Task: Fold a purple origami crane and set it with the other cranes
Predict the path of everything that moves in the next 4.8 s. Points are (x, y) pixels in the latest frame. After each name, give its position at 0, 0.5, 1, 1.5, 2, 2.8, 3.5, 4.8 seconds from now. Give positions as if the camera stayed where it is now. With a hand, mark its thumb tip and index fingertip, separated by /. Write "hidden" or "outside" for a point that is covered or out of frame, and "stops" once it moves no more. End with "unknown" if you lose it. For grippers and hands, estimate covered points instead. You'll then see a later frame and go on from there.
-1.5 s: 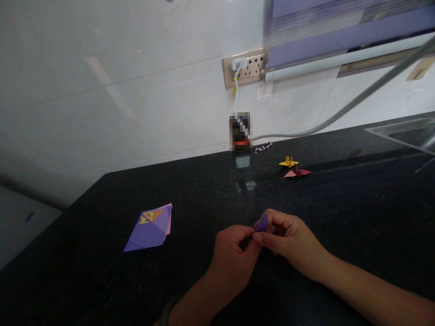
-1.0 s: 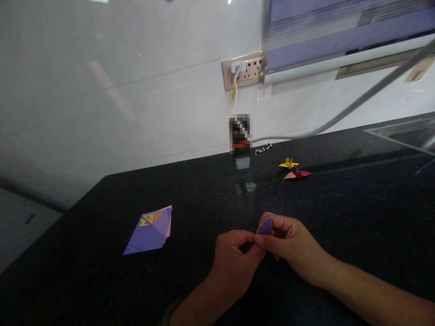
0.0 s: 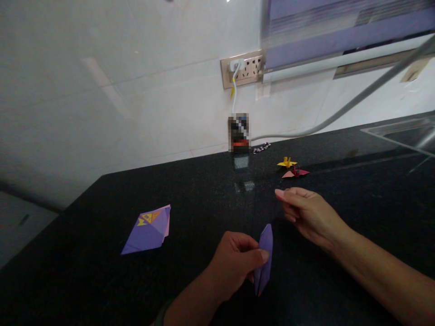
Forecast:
purple origami crane: (264, 256) (250, 233) (247, 230) (249, 229) (239, 222) (255, 231) (256, 233) (259, 237)
left hand: (270, 249)/(267, 262) (250, 226)/(246, 243) (248, 226)/(247, 244) (249, 225)/(250, 245) (237, 217)/(237, 236) (258, 233)/(261, 239) (256, 234)/(247, 226) (261, 239)/(257, 235)
right hand: (276, 194)/(287, 207) (251, 239)/(260, 252) (253, 244)/(260, 258) (250, 245)/(252, 254) (251, 261)/(260, 275) (257, 228)/(259, 228) (259, 233)/(261, 229) (262, 238)/(261, 233)

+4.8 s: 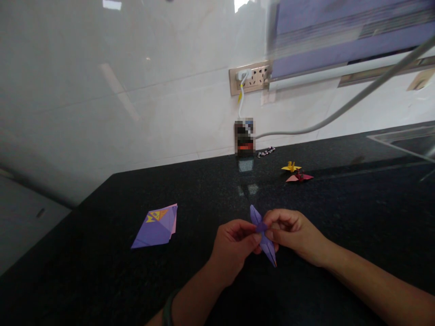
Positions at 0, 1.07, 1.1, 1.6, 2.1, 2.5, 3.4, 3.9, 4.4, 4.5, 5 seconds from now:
purple origami crane: (263, 235) (258, 228) (258, 227) (259, 227) (260, 228) (258, 225) (269, 224) (267, 223) (269, 226) (269, 226) (261, 220)
left hand: (265, 236)/(261, 233) (261, 230)/(262, 228) (261, 231)/(262, 228) (262, 233)/(260, 233) (262, 231)/(259, 236) (260, 228)/(260, 233) (268, 236)/(272, 243) (268, 235)/(270, 248) (269, 237)/(271, 251) (269, 237)/(270, 251) (260, 230)/(262, 243)
right hand: (266, 236)/(265, 231) (263, 231)/(258, 227) (262, 232)/(259, 230) (262, 231)/(262, 236) (262, 228)/(263, 240) (261, 225)/(262, 236) (260, 228)/(266, 235) (259, 229)/(262, 232) (262, 224)/(268, 236) (261, 223)/(268, 236) (260, 224)/(260, 233)

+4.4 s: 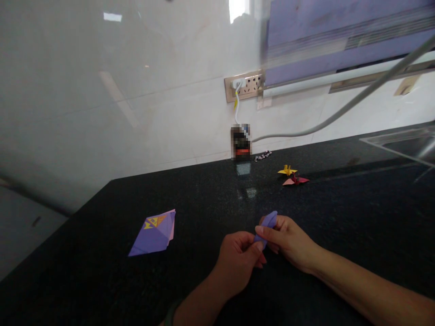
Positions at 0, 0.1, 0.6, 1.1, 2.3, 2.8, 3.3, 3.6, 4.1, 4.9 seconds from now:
purple origami crane: (264, 230) (264, 230) (257, 225) (266, 227) (260, 222) (265, 227) (261, 224) (260, 223) (266, 224) (259, 222)
left hand: (265, 241)/(267, 256) (264, 241)/(266, 255) (256, 234)/(258, 248) (262, 241)/(267, 254) (255, 233)/(258, 248) (265, 245)/(270, 261) (262, 241)/(265, 255) (260, 237)/(263, 248) (262, 241)/(266, 254) (260, 239)/(264, 251)
right hand: (257, 228)/(264, 241) (256, 227)/(264, 240) (255, 228)/(256, 237) (254, 235)/(258, 237) (258, 225)/(262, 236) (258, 230)/(262, 238) (259, 225)/(264, 240) (260, 225)/(266, 237) (257, 232)/(262, 243) (257, 226)/(261, 237)

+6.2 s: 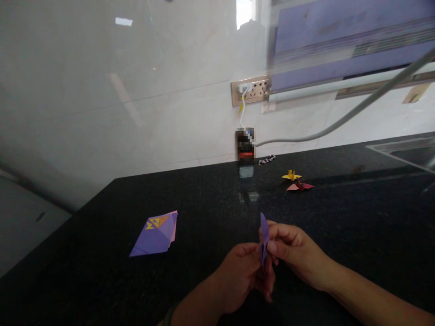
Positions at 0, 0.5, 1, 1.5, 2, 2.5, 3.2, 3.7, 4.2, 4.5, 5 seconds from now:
purple origami crane: (264, 240) (258, 244) (260, 245) (263, 251) (263, 248) (262, 246) (265, 252) (266, 250) (263, 258) (261, 242) (267, 253)
left hand: (262, 241)/(270, 265) (263, 243)/(265, 240) (262, 246)/(257, 239) (260, 241)/(255, 234) (265, 246)/(267, 244) (263, 247)/(264, 244) (265, 249)/(262, 249) (262, 240)/(263, 247) (258, 241)/(259, 254) (268, 246)/(272, 255) (275, 260)/(279, 282)
right hand: (267, 244)/(265, 248) (259, 245)/(262, 245) (261, 244)/(261, 243) (264, 243)/(265, 242) (267, 239)/(259, 236) (262, 240)/(260, 238) (267, 245)/(267, 248) (264, 240)/(267, 248) (261, 245)/(265, 252) (266, 236)/(271, 247) (265, 250)/(274, 256)

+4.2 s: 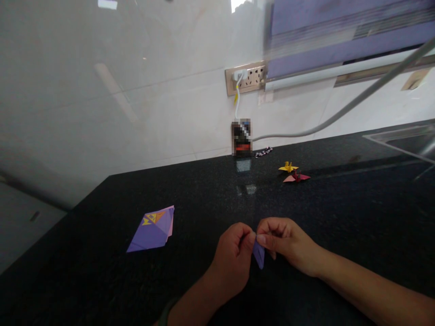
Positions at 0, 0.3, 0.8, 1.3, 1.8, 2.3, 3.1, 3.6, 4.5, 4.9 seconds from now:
purple origami crane: (258, 250) (257, 235) (262, 245) (260, 238) (256, 228) (258, 231) (252, 231) (248, 233) (254, 229) (257, 226)
left hand: (254, 234)/(254, 246) (264, 239)/(268, 246) (270, 251)/(274, 272) (262, 244)/(268, 257) (257, 236)/(263, 249) (258, 237)/(260, 252) (253, 229)/(252, 231) (246, 224)/(254, 235) (250, 230)/(249, 231) (255, 238)/(258, 236)
right hand: (257, 237)/(261, 244) (261, 228)/(267, 239) (260, 243)/(270, 248) (260, 228)/(267, 241) (261, 222)/(262, 237) (260, 221)/(264, 236) (255, 238)/(261, 248) (259, 228)/(256, 243) (256, 237)/(263, 243) (261, 234)/(265, 243)

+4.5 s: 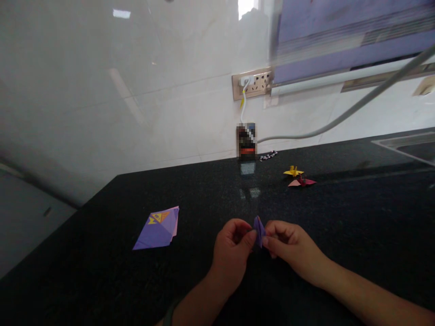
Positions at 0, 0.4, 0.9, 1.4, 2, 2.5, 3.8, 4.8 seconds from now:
purple origami crane: (259, 232) (261, 228) (262, 242) (263, 241) (262, 237) (263, 241) (262, 233) (257, 254)
left hand: (255, 232)/(254, 234) (260, 241)/(263, 239) (254, 243)/(264, 242) (254, 244)/(261, 242) (254, 242)/(261, 242) (254, 243)/(262, 241) (255, 240)/(263, 239) (263, 241)/(256, 260)
right hand: (260, 239)/(268, 246) (266, 236)/(270, 246) (271, 243)/(262, 237) (273, 244)/(265, 240) (271, 241)/(262, 231) (272, 244)/(270, 250) (267, 242)/(264, 241) (262, 256)/(267, 271)

